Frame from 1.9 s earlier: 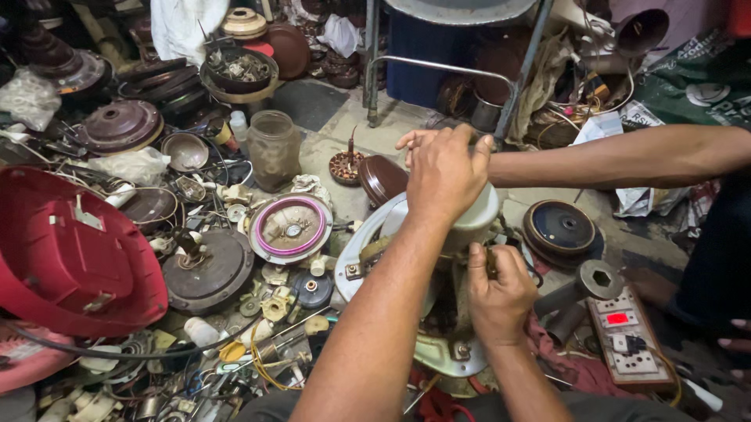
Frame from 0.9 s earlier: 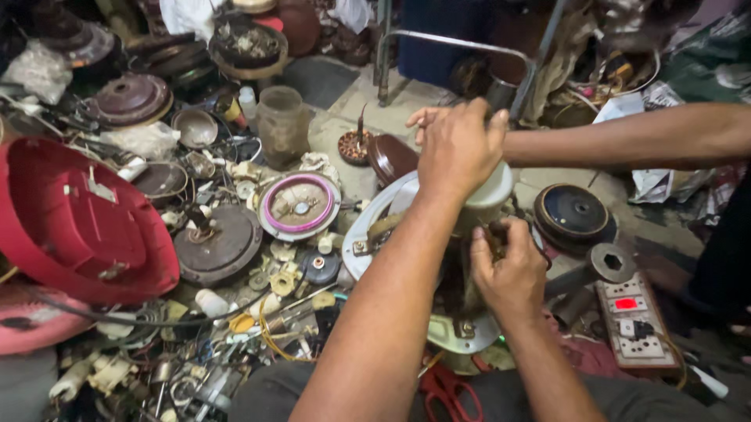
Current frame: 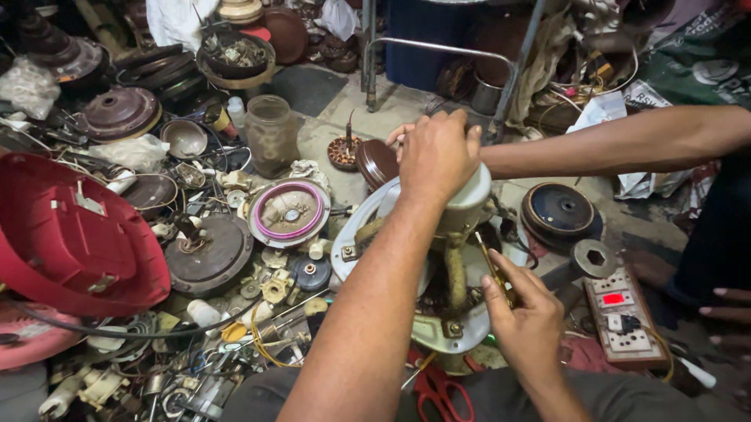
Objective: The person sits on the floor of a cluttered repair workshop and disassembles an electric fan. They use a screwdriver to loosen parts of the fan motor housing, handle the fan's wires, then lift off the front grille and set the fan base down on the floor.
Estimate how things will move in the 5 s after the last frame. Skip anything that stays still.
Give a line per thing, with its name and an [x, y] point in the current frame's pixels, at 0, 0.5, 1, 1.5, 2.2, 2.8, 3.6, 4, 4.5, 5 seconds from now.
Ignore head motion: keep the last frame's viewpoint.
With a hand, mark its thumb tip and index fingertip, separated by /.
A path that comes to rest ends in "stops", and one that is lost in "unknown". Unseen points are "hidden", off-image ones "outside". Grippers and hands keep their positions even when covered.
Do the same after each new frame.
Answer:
grey metal exhaust fan: [444, 243] [445, 241] [447, 241] [445, 242] [444, 242] [445, 241] [446, 245] [446, 244] [435, 251] [403, 241]
yellow-handled screwdriver: [496, 273] [495, 269] [493, 264] [494, 262] [486, 250] [492, 264] [501, 274] [481, 250] [486, 264] [474, 210]
left hand: [476, 130]/[460, 129] [476, 130]/[459, 130] [478, 127]/[462, 126] [479, 130]/[461, 129] [476, 130]/[459, 129] [476, 129]/[459, 131] [472, 135]/[456, 135] [471, 138]/[457, 137] [394, 143]/[393, 140] [364, 266]/[358, 253]
right hand: [487, 281]/[497, 254] [484, 271]/[490, 244] [490, 269]/[496, 245] [484, 268]/[496, 254] [492, 256]/[496, 249] [493, 250]/[485, 259] [491, 245]/[484, 255] [483, 257]/[483, 238] [476, 271]/[478, 262] [444, 218]/[452, 191]

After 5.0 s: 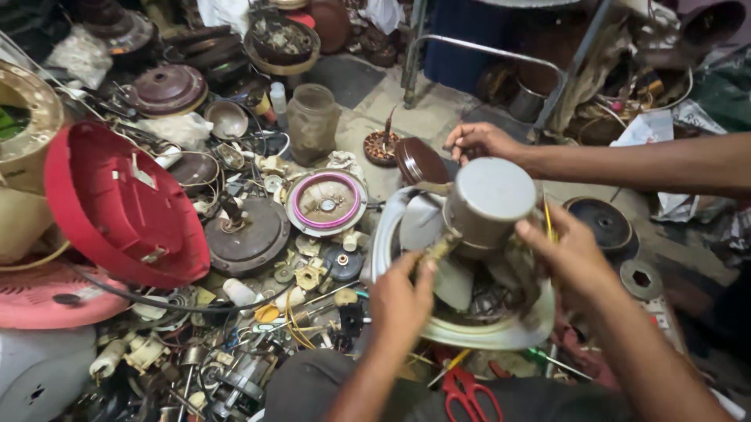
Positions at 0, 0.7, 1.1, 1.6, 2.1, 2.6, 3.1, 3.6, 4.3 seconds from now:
grey metal exhaust fan: [472, 246] [495, 225] [485, 232] [487, 231] [485, 231] [481, 230] [470, 234] [468, 245] [482, 250]
yellow-handled screwdriver: [548, 223] [558, 229] [531, 261] [546, 258] [543, 259] [528, 244] [540, 268] [551, 268] [561, 236]
left hand: [431, 267]/[423, 252] [444, 218]/[429, 189] [440, 253]/[432, 232] [442, 255]/[435, 230] [439, 255]/[433, 231] [434, 256]/[430, 230] [432, 267]/[426, 241] [457, 298]/[441, 261] [484, 312]/[465, 273]
right hand: [518, 228]/[524, 200] [559, 238]/[558, 211] [540, 273]/[537, 256] [541, 264]/[547, 243] [534, 268]/[540, 244] [539, 254]/[537, 240] [529, 246]/[524, 255] [544, 251]/[526, 258] [561, 230]/[565, 247]

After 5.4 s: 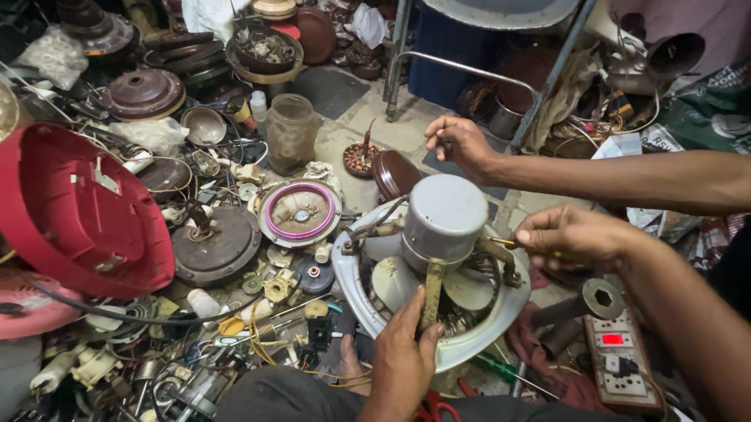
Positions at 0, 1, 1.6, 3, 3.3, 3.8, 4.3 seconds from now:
yellow-handled screwdriver: [519, 245] [453, 306] [444, 300] [444, 328] [440, 330] [442, 330] [439, 288]
left hand: [437, 328]/[419, 289] [401, 316]/[388, 290] [384, 284]/[373, 271] [385, 285]/[373, 273] [383, 290]/[370, 274] [378, 296]/[367, 275] [379, 299]/[368, 277]
right hand: [520, 237]/[522, 248] [455, 324]/[455, 301] [441, 315]/[446, 299] [452, 311]/[442, 302] [451, 299]/[445, 302] [456, 295]/[436, 302] [444, 301]/[436, 301]

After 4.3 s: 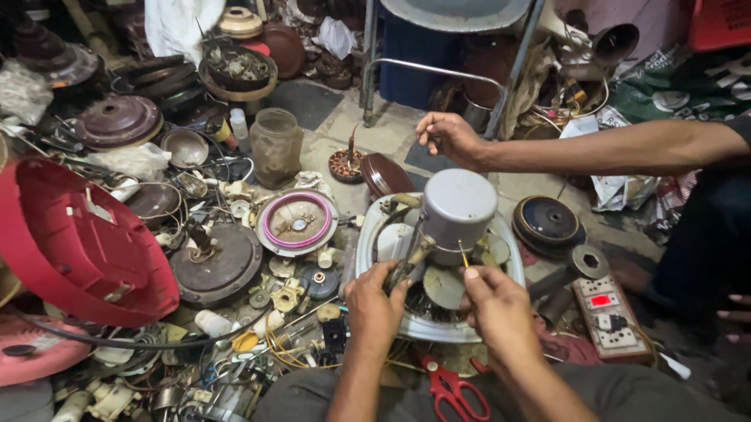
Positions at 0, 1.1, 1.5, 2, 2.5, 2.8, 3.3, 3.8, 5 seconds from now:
yellow-handled screwdriver: [466, 260] [493, 326] [492, 378] stops
black fan power cord: hidden [380, 311] [393, 315] [432, 364] [480, 371] [509, 350] [535, 299] [505, 320] [509, 314]
yellow test lead wires: [277, 349] [277, 349] [277, 349] [277, 349] [277, 349] [277, 349] [277, 349] [252, 365] [357, 328]
left hand: [408, 282]/[396, 263] [342, 302]/[342, 279] [383, 333]/[366, 312] [394, 333]/[393, 328] [475, 380]/[477, 365] [497, 366]/[506, 349] [517, 355]/[516, 327] [263, 380]/[254, 378] [399, 338]/[396, 329]
right hand: [469, 273]/[460, 276] [500, 335]/[497, 325] [510, 387]/[507, 364] [482, 345]/[473, 340] [498, 390]/[514, 381] [539, 353]/[524, 323] [537, 304]/[541, 286] [537, 298]/[540, 282] [538, 293]/[536, 276]

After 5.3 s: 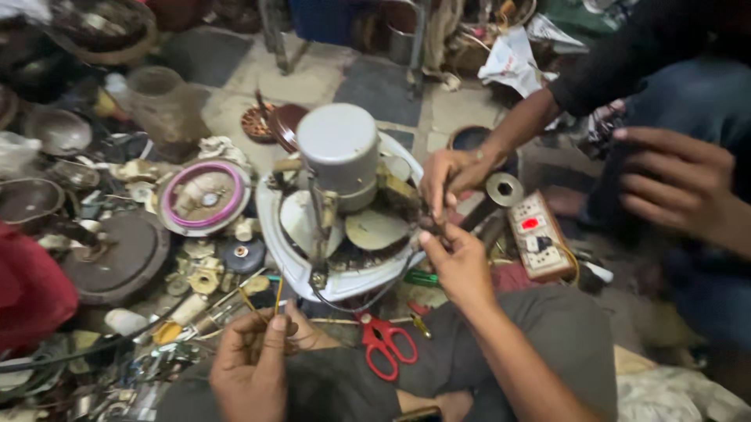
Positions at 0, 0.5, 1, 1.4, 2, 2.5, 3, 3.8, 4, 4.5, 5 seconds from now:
black fan power cord: [401, 277] [393, 291] [393, 291] [393, 291] [393, 291] hidden hidden hidden hidden hidden hidden
yellow test lead wires: [268, 307] [243, 291] [234, 290] [240, 288] [226, 296] [248, 293] [333, 274] [277, 272] [311, 236] [310, 225] [287, 252]
left hand: [278, 324]/[273, 317] [246, 308]/[245, 295] [242, 302]/[240, 290] [248, 300]/[247, 287] [225, 309]/[228, 296] [256, 305]/[257, 294] [352, 307]/[346, 290] [299, 276]/[297, 258] [351, 224]/[333, 215] [339, 220]/[344, 218] [297, 263]/[323, 249]
right hand: [428, 239]/[424, 233] [408, 208]/[389, 227] [430, 220]/[414, 237] [443, 220]/[429, 227] [429, 217]/[412, 215] [439, 239]/[423, 234] [454, 262]/[458, 249] [408, 205]/[414, 151] [378, 216]/[370, 181] [366, 210]/[371, 203] [385, 210]/[388, 187]

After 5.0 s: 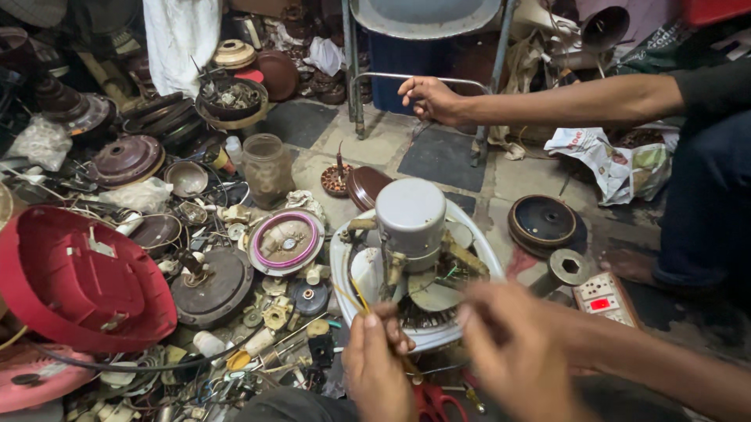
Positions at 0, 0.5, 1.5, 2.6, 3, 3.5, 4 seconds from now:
yellow test lead wires: [363, 305] [425, 321] [429, 324] [428, 323] [427, 325] [427, 324] [467, 315]
left hand: [373, 317]/[395, 307] [390, 344]/[402, 326] [410, 345]/[415, 344] [409, 347]/[415, 349] [410, 346]/[415, 347] [406, 346]/[409, 343] [335, 359]/[331, 346]
right hand: [457, 287]/[460, 267] [459, 345]/[453, 341] [465, 356]/[463, 349] [471, 371]/[465, 359] [457, 344]/[453, 338] [464, 359]/[460, 353] [485, 338]/[487, 329]

